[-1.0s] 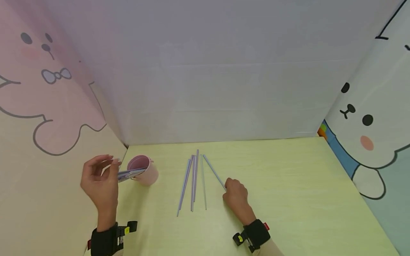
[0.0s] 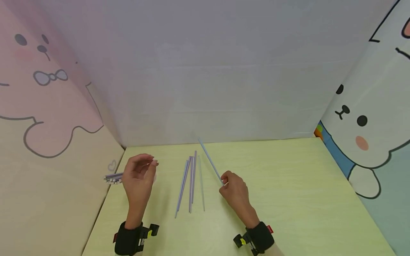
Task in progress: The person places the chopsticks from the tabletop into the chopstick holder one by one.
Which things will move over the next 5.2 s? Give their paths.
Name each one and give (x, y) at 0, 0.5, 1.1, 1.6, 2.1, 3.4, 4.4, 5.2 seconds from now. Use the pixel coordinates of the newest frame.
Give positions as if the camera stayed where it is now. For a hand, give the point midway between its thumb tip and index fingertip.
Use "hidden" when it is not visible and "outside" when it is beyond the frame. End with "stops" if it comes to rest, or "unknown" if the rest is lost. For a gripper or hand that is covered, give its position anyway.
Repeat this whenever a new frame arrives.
blue chopstick: (211, 161) (208, 158) (197, 158) (190, 166) (169, 160) (114, 164) hidden hidden
pale green chopstick: (202, 183) (202, 183) (202, 183) (202, 183) (202, 183) (205, 181) (204, 168) (184, 168)
left hand: (152, 161) (169, 161) (184, 157) (180, 157) (156, 155) (99, 160) (126, 161) (168, 167)
right hand: (223, 184) (218, 180) (212, 180) (207, 181) (211, 184) (209, 189) (212, 184) (194, 185)

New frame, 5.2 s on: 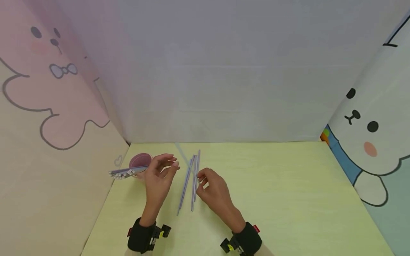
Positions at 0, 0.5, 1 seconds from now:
pale green chopstick: (188, 164) (177, 171) hidden
right hand: (198, 182) (189, 184) unknown

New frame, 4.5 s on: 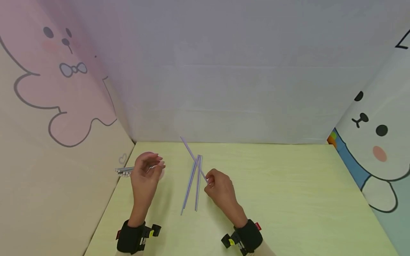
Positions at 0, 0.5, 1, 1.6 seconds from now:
purple chopstick: (195, 161) (177, 161) (171, 165) hidden
right hand: (207, 183) (194, 182) (189, 182) unknown

